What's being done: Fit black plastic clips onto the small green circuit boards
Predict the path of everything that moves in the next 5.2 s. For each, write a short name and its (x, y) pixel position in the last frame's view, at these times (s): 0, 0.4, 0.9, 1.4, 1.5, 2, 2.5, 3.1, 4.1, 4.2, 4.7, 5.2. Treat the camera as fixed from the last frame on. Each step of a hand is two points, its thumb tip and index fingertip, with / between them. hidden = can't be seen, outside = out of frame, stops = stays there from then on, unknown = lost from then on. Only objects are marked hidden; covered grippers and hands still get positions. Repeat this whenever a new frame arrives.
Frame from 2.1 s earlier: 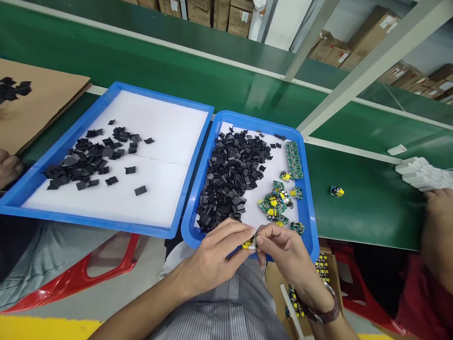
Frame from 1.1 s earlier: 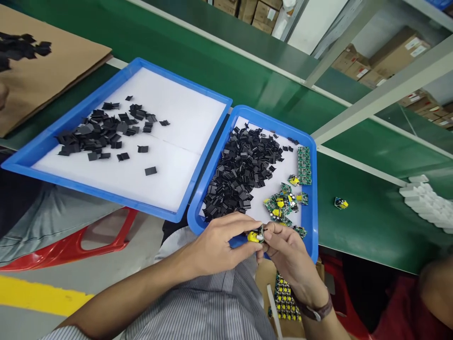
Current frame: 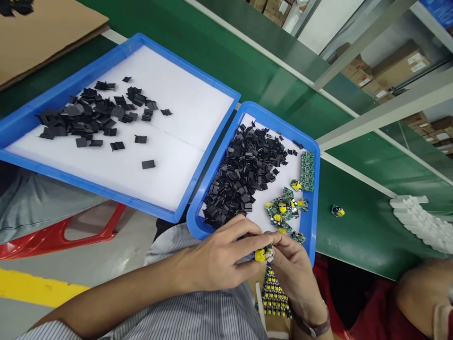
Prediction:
green circuit board with yellow part: (264, 254) (264, 250) (256, 246) (254, 237) (254, 237) (254, 238) (255, 243) (246, 238) (249, 237) stops
black plastic clip: hidden hidden hidden (262, 239) (262, 238) (260, 237) (257, 237) (253, 238) hidden hidden hidden hidden
left hand: (262, 258)/(283, 241) (265, 259)/(280, 240) (251, 250)/(274, 241) (246, 242)/(264, 231) (245, 242)/(263, 231) (250, 242)/(269, 231) (254, 246)/(270, 236) (242, 243)/(257, 234) (246, 245)/(263, 235) (245, 245)/(262, 235) (243, 242)/(261, 232) (245, 244)/(269, 233)
right hand: (268, 249)/(265, 242) (269, 247)/(264, 242) (264, 247)/(264, 246) (267, 240)/(269, 243) (266, 239)/(269, 242) (264, 240)/(264, 242) (263, 241)/(264, 246) (257, 241)/(254, 241) (258, 241)/(256, 244) (258, 240)/(256, 244) (258, 238)/(256, 237) (259, 235)/(255, 241)

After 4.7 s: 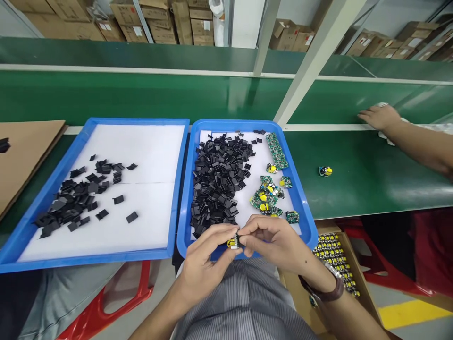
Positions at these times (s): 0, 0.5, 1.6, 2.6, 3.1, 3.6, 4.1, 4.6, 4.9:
green circuit board with yellow part: (234, 243) (236, 243) (235, 243) (239, 243) (234, 243) (232, 242) (226, 235) (233, 237) (237, 240)
left hand: (235, 250)/(241, 234) (236, 250)/(244, 233) (236, 248)/(242, 229) (244, 252)/(245, 231) (236, 249)/(238, 233) (234, 251)/(237, 235) (232, 246)/(227, 228) (239, 246)/(236, 226) (241, 249)/(240, 231)
right hand: (241, 241)/(240, 240) (240, 238)/(243, 244) (240, 238)/(246, 247) (245, 239)/(253, 249) (242, 238)/(248, 246) (239, 241)/(242, 242) (244, 232)/(243, 238) (246, 237)/(250, 248) (246, 243)/(252, 254)

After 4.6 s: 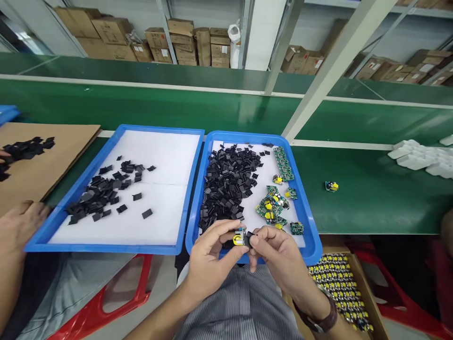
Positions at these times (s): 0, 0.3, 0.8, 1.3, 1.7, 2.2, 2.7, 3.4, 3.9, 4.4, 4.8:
green circuit board with yellow part: (240, 237) (244, 239) (246, 241) (250, 248) (247, 254) (239, 250) (239, 247) (240, 246) stops
black plastic clip: (250, 238) (251, 241) (253, 239) (250, 243) (248, 245) (244, 248) (243, 246) (245, 244) hidden hidden hidden
left hand: (244, 247)/(243, 226) (247, 250)/(247, 231) (248, 251)/(250, 231) (254, 257)/(254, 233) (252, 262)/(253, 239) (240, 256)/(245, 243) (240, 256)/(245, 240) (241, 255)/(247, 239) (242, 253)/(248, 237) (241, 252)/(247, 236) (244, 255)/(250, 238)
right hand: (252, 238)/(255, 250) (252, 243)/(256, 255) (254, 240)/(254, 248) (259, 244)/(265, 258) (254, 248)/(260, 262) (248, 253)/(246, 250) (246, 248)/(249, 256) (249, 248)/(246, 254) (249, 245)/(245, 250) (246, 243)/(245, 249) (251, 247)/(250, 253)

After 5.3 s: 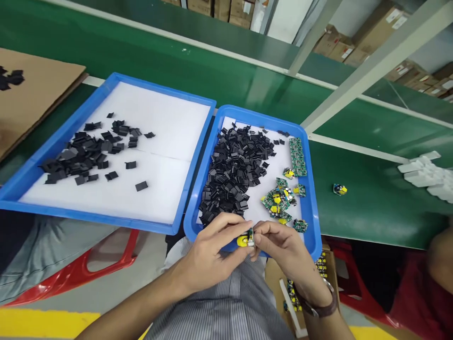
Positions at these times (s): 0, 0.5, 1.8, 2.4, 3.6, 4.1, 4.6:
green circuit board with yellow part: (246, 240) (240, 244) (333, 198) hidden (341, 181) stops
green circuit board with yellow part: hidden hidden hidden hidden (232, 211) (245, 214) (257, 221)
black plastic clip: hidden hidden hidden hidden (251, 209) (273, 223) (264, 221)
left hand: (244, 244)/(258, 224) (247, 251)/(255, 231) (258, 223)/(270, 208) (256, 204)/(273, 188) (250, 206)/(249, 218) (250, 221)/(249, 195) (249, 228)/(259, 205)
right hand: (254, 238)/(254, 242) (248, 241)/(253, 250) (335, 199)/(328, 188) (318, 175)/(318, 163) (253, 223)/(249, 213) (276, 223)/(275, 222) (265, 224)/(266, 221)

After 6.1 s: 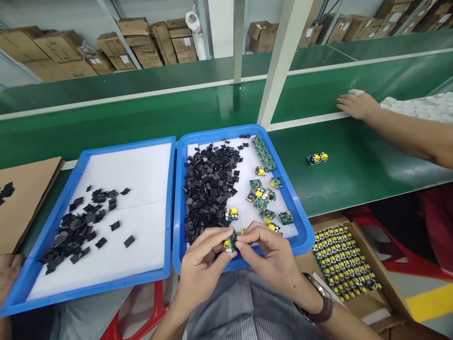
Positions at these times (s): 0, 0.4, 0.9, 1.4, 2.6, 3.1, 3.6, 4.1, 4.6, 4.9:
green circuit board with yellow part: (231, 243) (234, 248) (236, 244) (229, 246) (319, 156) stops
green circuit board with yellow part: (243, 231) (243, 231) hidden hidden (247, 235) (231, 244) (217, 230) (229, 242) (233, 244) (233, 245)
black plastic clip: hidden hidden hidden hidden hidden (233, 179) (235, 208) (245, 246) (244, 237) (240, 242)
left hand: (233, 252)/(236, 234) (233, 253)/(239, 236) (237, 252)/(239, 235) (232, 253)/(233, 235) (250, 240)/(251, 232) (230, 248)/(237, 234) (217, 239)/(215, 219) (234, 244)/(236, 228) (235, 251)/(237, 229) (234, 258)/(232, 242)
right hand: (240, 243)/(240, 247) (241, 245)/(240, 252) (247, 245)/(243, 237) (240, 252)/(239, 244) (321, 149)/(320, 156) (233, 183)/(232, 181) (241, 210)/(229, 207) (250, 245)/(245, 243) (249, 237)/(246, 235) (245, 243)/(242, 241)

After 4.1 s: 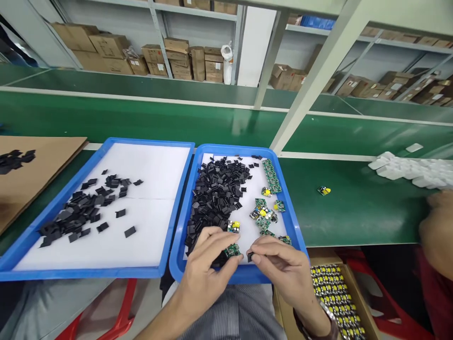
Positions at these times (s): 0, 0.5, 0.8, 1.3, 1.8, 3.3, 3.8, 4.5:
black plastic clip: (250, 256) (247, 249) (244, 252) hidden hidden hidden hidden (240, 250)
left hand: (235, 254)/(242, 237) (236, 261)/(242, 239) (235, 267)/(237, 250) (234, 264)/(237, 248) (232, 263)/(240, 252) (232, 264)/(241, 251) (233, 265)/(237, 254) (231, 262)/(237, 243)
right hand: (254, 257)/(252, 253) (252, 250)/(250, 247) (247, 254)/(246, 252) (243, 257)/(239, 257) (243, 256)/(239, 258) (245, 258)/(242, 262) (242, 260)/(237, 260) (243, 266)/(240, 252)

